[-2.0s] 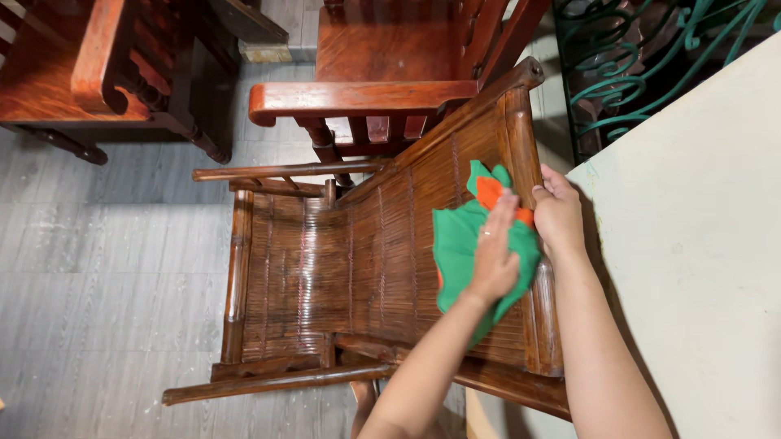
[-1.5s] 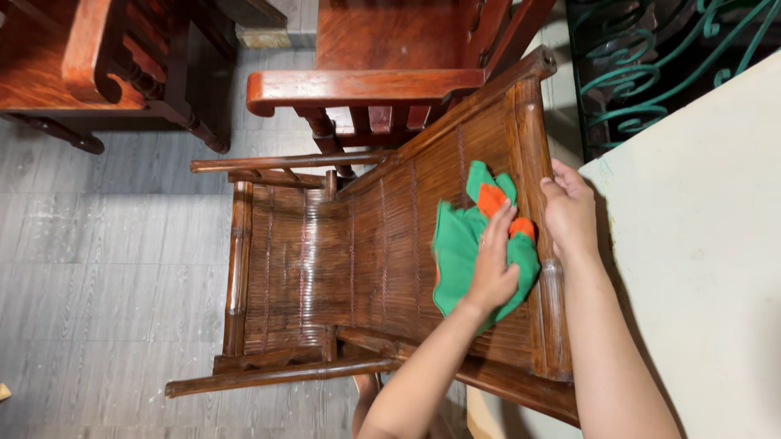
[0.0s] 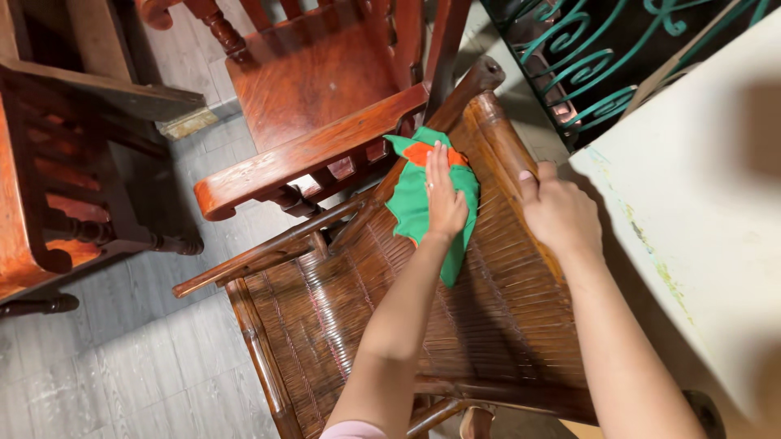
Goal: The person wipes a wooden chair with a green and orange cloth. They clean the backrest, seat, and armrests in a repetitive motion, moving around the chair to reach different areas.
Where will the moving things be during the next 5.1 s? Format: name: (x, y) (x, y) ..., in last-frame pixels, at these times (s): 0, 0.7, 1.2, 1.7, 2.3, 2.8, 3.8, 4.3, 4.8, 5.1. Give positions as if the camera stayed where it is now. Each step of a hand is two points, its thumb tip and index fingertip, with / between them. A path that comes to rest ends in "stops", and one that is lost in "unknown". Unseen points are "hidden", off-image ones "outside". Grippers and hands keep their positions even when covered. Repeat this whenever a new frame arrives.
green and orange cloth: (433, 198) (492, 299) (495, 350) (488, 391) outside (508, 395) (538, 339) (490, 319) (456, 323) (483, 333)
left hand: (456, 194)/(445, 141) (514, 299)/(504, 251) (516, 341)/(499, 290) (507, 378)/(486, 334) outside/(610, 424) (539, 386)/(508, 352) (579, 296)/(544, 258) (512, 271)/(481, 247) (466, 282)/(450, 269) (479, 281)/(473, 281)
right hand: (528, 173)/(541, 178) (569, 213)/(569, 181) (600, 276)/(587, 235) (592, 284)/(590, 242) (592, 286)/(587, 238) (586, 281)/(581, 234) (590, 277)/(577, 230) (585, 278)/(575, 233) (587, 284)/(575, 238) (576, 304)/(602, 251)

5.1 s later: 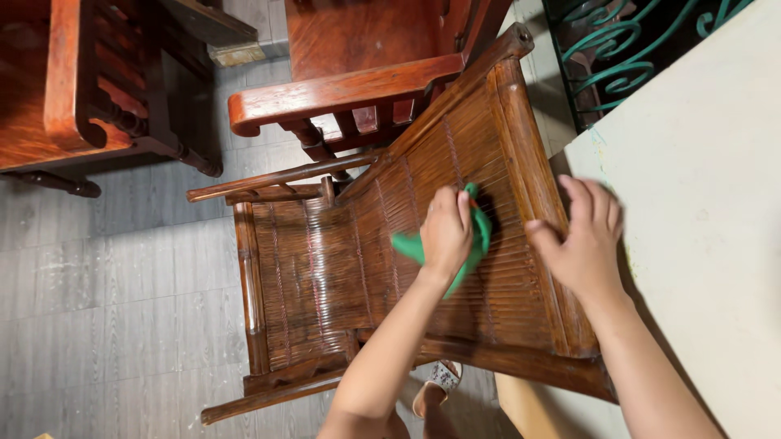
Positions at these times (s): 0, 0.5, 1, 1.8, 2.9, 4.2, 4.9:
green and orange cloth: (454, 240) (485, 268) (488, 294) (529, 286) (472, 272) (448, 269) (477, 301)
left hand: (462, 193)/(458, 197) (493, 269)/(457, 209) (501, 292)/(485, 261) (477, 298)/(464, 282) (425, 266)/(430, 253) (342, 242)/(335, 239) (524, 277)/(493, 246)
right hand: (535, 222)/(566, 178) (529, 241)/(524, 230) (515, 299)/(516, 278) (596, 280)/(589, 262) (556, 259)/(562, 234) (531, 285)/(533, 284) (578, 249)/(586, 230)

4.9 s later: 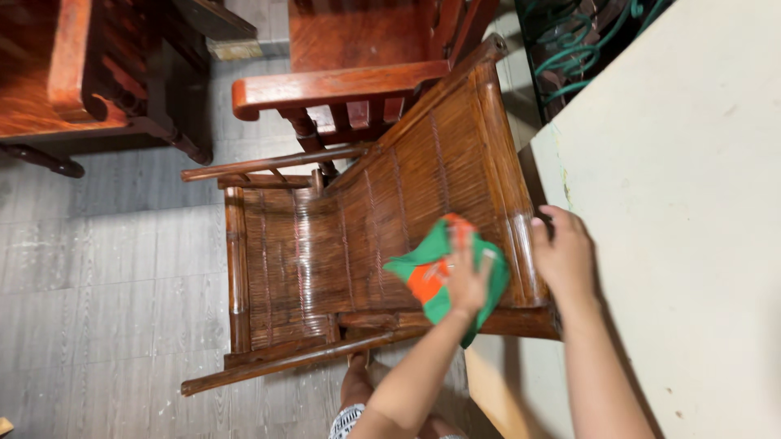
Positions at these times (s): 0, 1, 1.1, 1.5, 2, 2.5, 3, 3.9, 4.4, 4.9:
green and orange cloth: (450, 274) (476, 237) (459, 233) (435, 232) (417, 184) (430, 126) (499, 257) (529, 279) (519, 263) (526, 281)
left hand: (493, 253)/(467, 226) (512, 260)/(502, 226) (492, 247)/(465, 218) (454, 221)/(447, 200) (433, 164)/(418, 150) (455, 128)/(447, 103) (531, 318)/(537, 276) (561, 357)/(567, 294) (542, 338)/(558, 279) (540, 334)/(554, 275)
right hand: (537, 221)/(546, 207) (539, 218)/(539, 206) (543, 222)/(546, 205) (537, 217)/(539, 199) (518, 214)/(529, 189) (523, 209)/(542, 180) (612, 241)/(598, 209) (582, 345)/(587, 323) (553, 343)/(581, 319) (568, 329)/(586, 314)

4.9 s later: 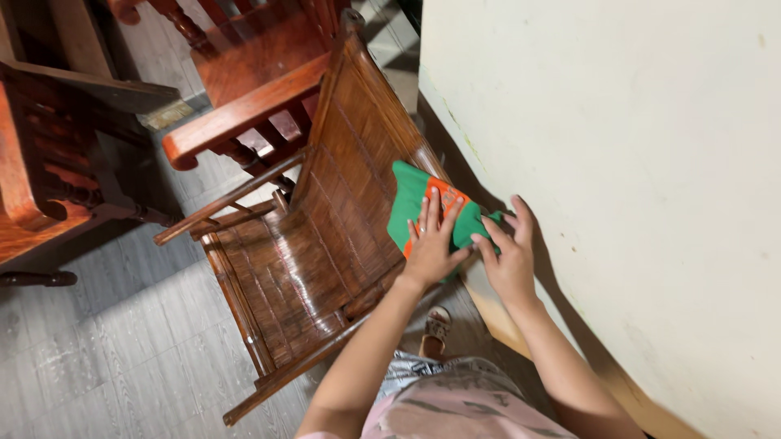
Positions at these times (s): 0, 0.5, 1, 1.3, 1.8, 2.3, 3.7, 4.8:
green and orange cloth: (436, 213) (435, 212) (432, 208) (433, 208) (429, 187) (389, 111) (401, 124) (371, 91)
left hand: (472, 253)/(461, 199) (469, 252)/(460, 198) (474, 241)/(466, 203) (475, 230)/(477, 209) (472, 206)/(457, 178) (422, 105)/(395, 77) (436, 126)/(405, 92) (382, 84)/(365, 59)
right hand: (475, 237)/(483, 218) (471, 238)/(468, 219) (474, 238)/(478, 221) (473, 228)/(474, 220) (448, 194)/(451, 165) (450, 182)/(463, 152) (483, 169)/(484, 156) (418, 133)/(432, 115)

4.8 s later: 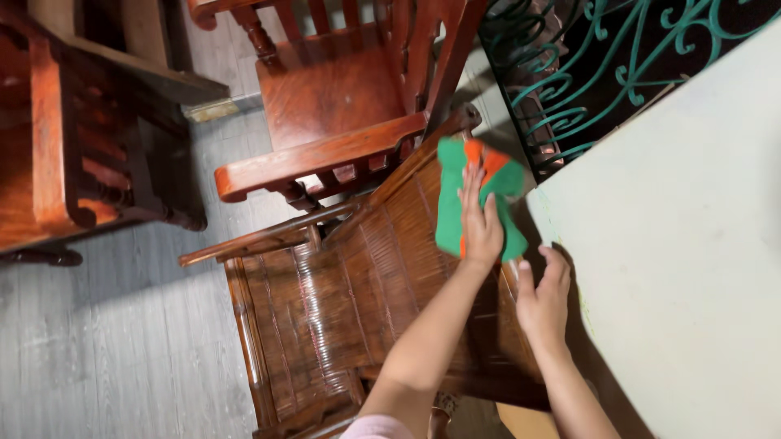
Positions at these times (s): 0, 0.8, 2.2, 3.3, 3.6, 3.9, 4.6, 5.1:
green and orange cloth: (477, 199) (450, 137) (426, 156) (536, 373) (444, 373) (454, 372) (412, 374) (421, 297)
left hand: (491, 195)/(480, 164) (477, 130)/(465, 105) (438, 168)/(429, 146) (577, 429)/(556, 381) (475, 405)/(459, 375) (485, 412)/(468, 379) (457, 403)/(427, 369) (437, 294)/(410, 283)
right hand: (525, 265)/(544, 247) (505, 255)/(521, 243) (493, 259)/(510, 246) outside/(647, 414) outside/(627, 430) outside/(602, 420) (517, 354)/(529, 328) (465, 223)/(492, 202)

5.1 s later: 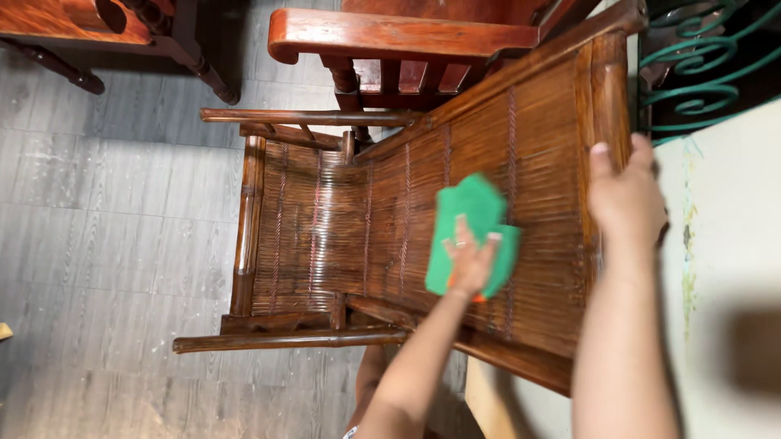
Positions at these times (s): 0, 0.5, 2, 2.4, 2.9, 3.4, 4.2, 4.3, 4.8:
green and orange cloth: (471, 238) (527, 184) (533, 67) (462, 113) (421, 145) (404, 269) (433, 282) (433, 286) (413, 311)
left hand: (495, 238)/(461, 219) (559, 205)/(550, 171) (559, 58)/(544, 58) (474, 92)/(469, 115) (430, 135)/(417, 141) (417, 250)/(416, 251) (458, 291)/(443, 278) (456, 299)/(439, 286) (413, 321)/(414, 305)
right hand: (598, 146)/(641, 133) (619, 138)/(635, 147) (594, 97)/(615, 60) (596, 99)/(616, 62) (588, 92)/(607, 61) (599, 94)/(620, 59) (578, 176)/(602, 147) (580, 179)/(604, 150) (425, 352)/(426, 332)

